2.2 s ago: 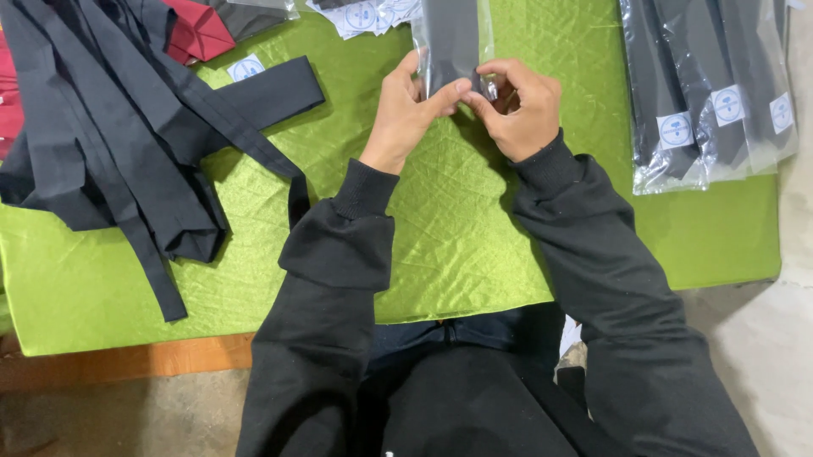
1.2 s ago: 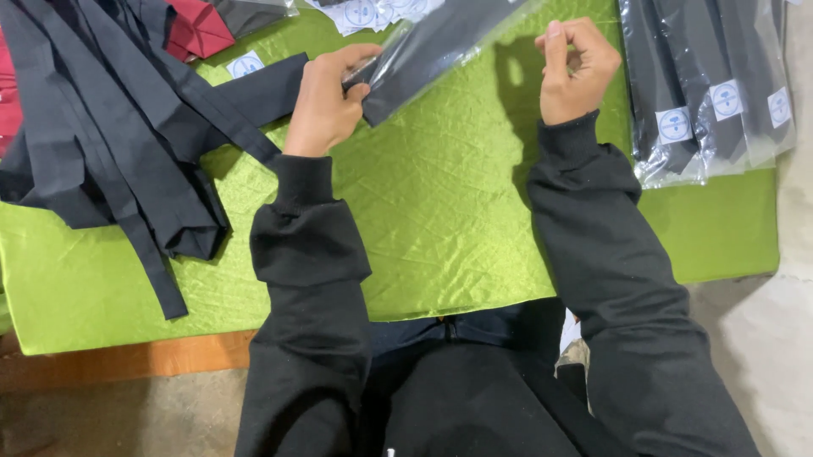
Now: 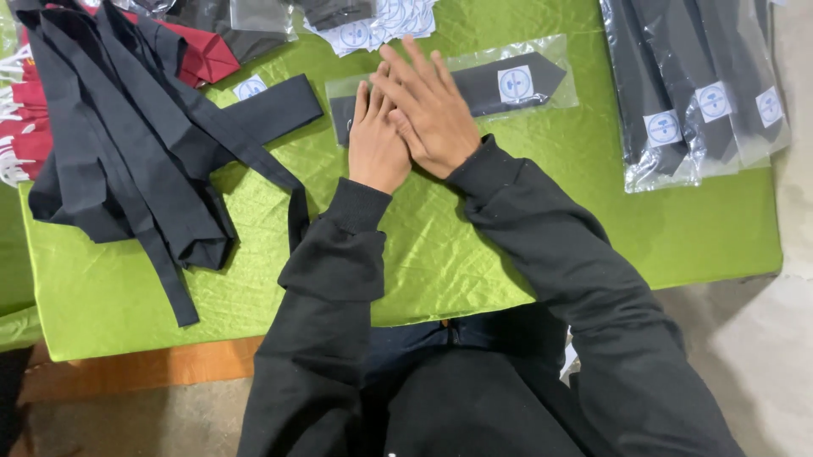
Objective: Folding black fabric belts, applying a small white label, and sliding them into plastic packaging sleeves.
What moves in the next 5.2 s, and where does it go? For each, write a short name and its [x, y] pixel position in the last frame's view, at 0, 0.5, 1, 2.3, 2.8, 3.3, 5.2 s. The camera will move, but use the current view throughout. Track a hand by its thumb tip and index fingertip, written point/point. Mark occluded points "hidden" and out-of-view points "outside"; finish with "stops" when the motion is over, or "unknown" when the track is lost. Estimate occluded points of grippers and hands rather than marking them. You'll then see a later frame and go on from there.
black tie with label in clear plastic sleeve: [451, 95] [447, 94] [445, 99] [434, 104] [444, 107] [449, 109] [443, 108]
left hand: [421, 114]/[412, 71] [412, 111]/[402, 71] [416, 113]/[408, 74] [331, 106]/[325, 81] [460, 122]/[461, 80] [441, 140]/[432, 91] [352, 128]/[309, 86]
right hand: [389, 115]/[372, 71] [415, 106]/[409, 61] [465, 78]/[467, 38] [529, 61]/[523, 54] [481, 80]/[474, 45] [482, 82]/[477, 45] [530, 54]/[533, 19]

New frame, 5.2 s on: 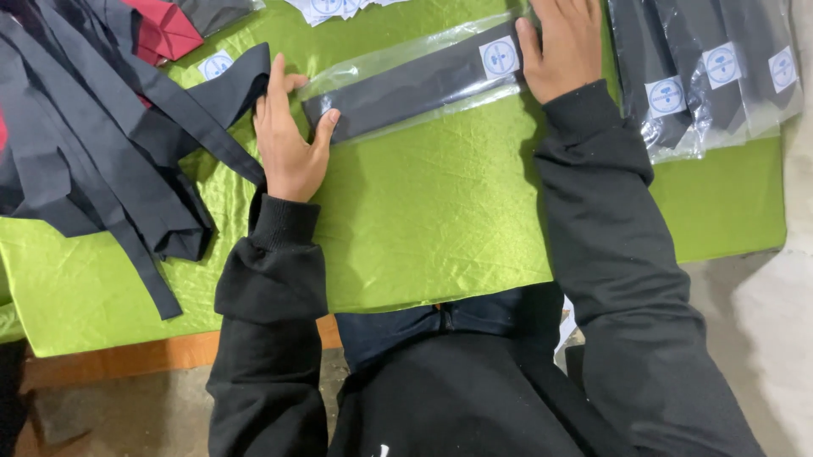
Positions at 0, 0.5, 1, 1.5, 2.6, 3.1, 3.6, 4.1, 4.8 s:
black tie with label in clear plastic sleeve: [426, 81] [425, 62] [419, 84] [418, 86] [420, 89] [419, 94] [426, 91] [431, 88] [427, 97]
left hand: [330, 107]/[278, 61] [308, 100]/[313, 103] [287, 104]/[287, 90] [284, 101]/[291, 84] [376, 114]/[364, 70] [374, 115]/[371, 71] [376, 116]/[372, 73] [374, 117]/[371, 74] [421, 123]/[400, 86]
right hand: [520, 18]/outside outside/[539, 11] [538, 16]/[528, 23] [517, 11]/[530, 22] [384, 101]/[376, 48] [410, 85]/[417, 25] [460, 54]/[466, 2] [556, 24]/outside [451, 68]/[446, 22]

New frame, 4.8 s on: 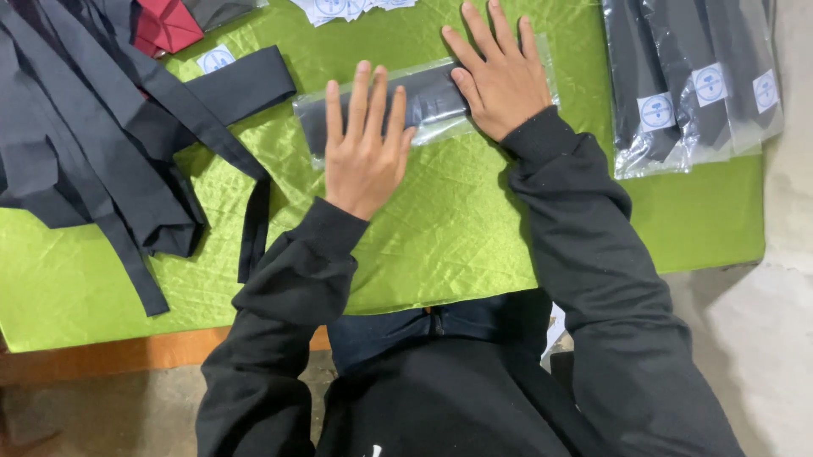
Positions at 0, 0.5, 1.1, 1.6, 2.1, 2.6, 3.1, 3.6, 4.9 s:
black tie with label in clear plastic sleeve: [426, 99] [423, 96] [423, 101] [421, 96] [436, 103] [431, 111] [699, 52] hidden [718, 50]
left hand: [418, 125]/[399, 87] [405, 145]/[362, 82] [388, 149]/[319, 86] [379, 150]/[315, 89] [322, 136]/[290, 85] [303, 149]/[272, 89] [499, 243]/[506, 234] [459, 234]/[465, 220] [448, 232]/[455, 221]
right hand: [450, 71]/[446, 26] [450, 71]/[447, 27] [452, 70]/[450, 25] [451, 68]/[452, 21] [382, 186]/[365, 109] [427, 111]/[404, 92] outside unknown

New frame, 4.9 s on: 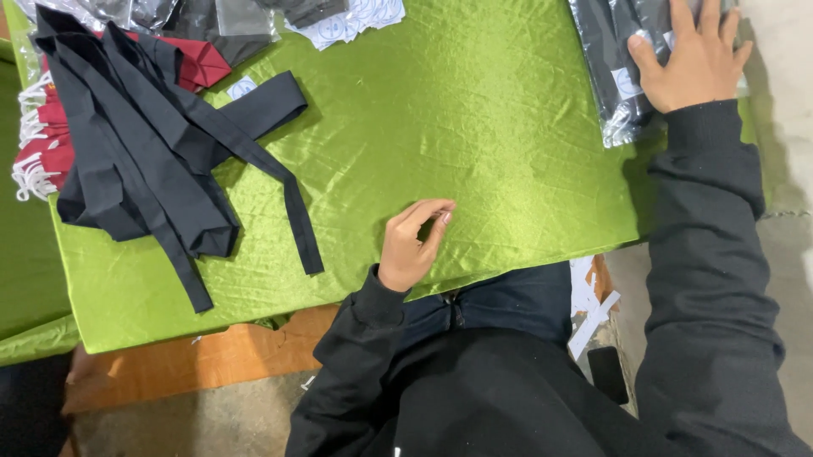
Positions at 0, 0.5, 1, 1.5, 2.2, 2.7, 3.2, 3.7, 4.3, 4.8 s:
right hand: [634, 40]/outside [609, 47]/[647, 11] [609, 28]/outside [609, 29]/outside [602, 57]/[625, 25] [565, 66]/[588, 49] [566, 62]/[596, 48] [572, 57]/[608, 56] [615, 64]/[633, 25] [606, 67]/[630, 28]

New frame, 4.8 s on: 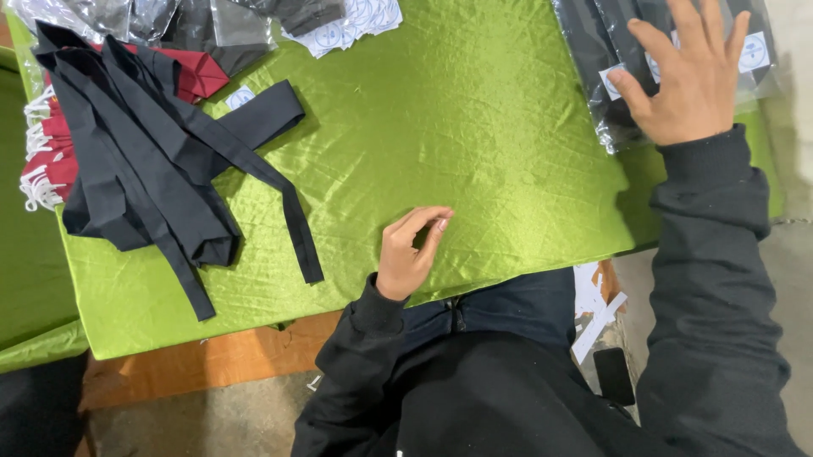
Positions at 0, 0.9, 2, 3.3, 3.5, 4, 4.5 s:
black fabric tie: [159, 163] [159, 163] [154, 163] [272, 84] [251, 90] [300, 131] [284, 127]
black fabric tie: [197, 122] [220, 107] [200, 92] [200, 92] [200, 92] [222, 159] [223, 169]
left hand: [444, 222]/[449, 211] [316, 127]/[284, 123] [178, 169]/[135, 165] [313, 127]/[275, 110] [254, 117]/[271, 124] [111, 211]/[125, 203] [413, 143]/[420, 122]
right hand: [609, 70]/[634, 29] [390, 120]/[376, 113] [390, 121]/[391, 122] [454, 88]/[453, 103] [453, 88]/[448, 100] [481, 41]/[454, 50] [450, 96]/[430, 77]

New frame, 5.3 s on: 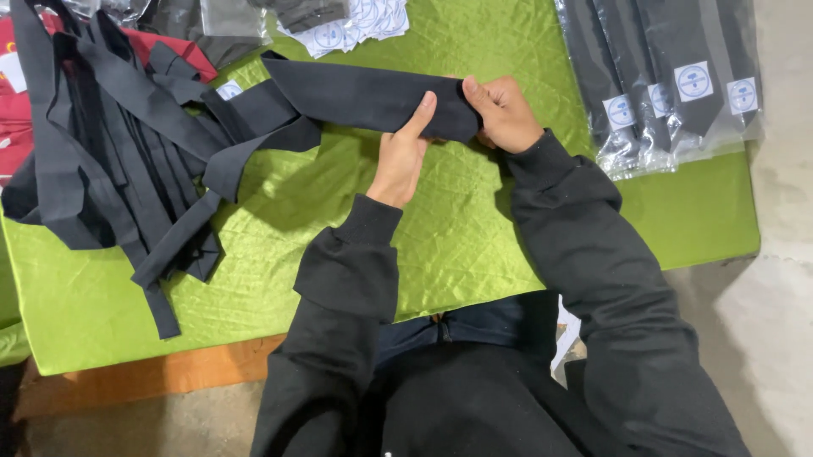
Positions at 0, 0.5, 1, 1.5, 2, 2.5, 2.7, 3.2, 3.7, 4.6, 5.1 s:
black fabric tie: [290, 133] [290, 133] [289, 132] [307, 154] [259, 109] [206, 126] [182, 125] [169, 112] [235, 128] [221, 134] [219, 132]
left hand: [431, 99]/[431, 82] [414, 90]/[412, 67] [419, 111]/[379, 49] [416, 105]/[361, 51] [266, 83]/[223, 69] [197, 147]/[142, 70] [34, 145]/outside outside [272, 145]/[279, 128] [434, 93]/[425, 73] [433, 95]/[425, 88]
right hand: [463, 83]/[481, 133] [461, 81]/[462, 74] [428, 126]/[425, 93] [488, 78]/[470, 88] [565, 29]/[544, 34] [556, 29]/[558, 72] [554, 35]/[557, 76] [589, 29]/[574, 59] [540, 44]/[505, 31] [471, 86]/[470, 100] [470, 72]/[468, 106]

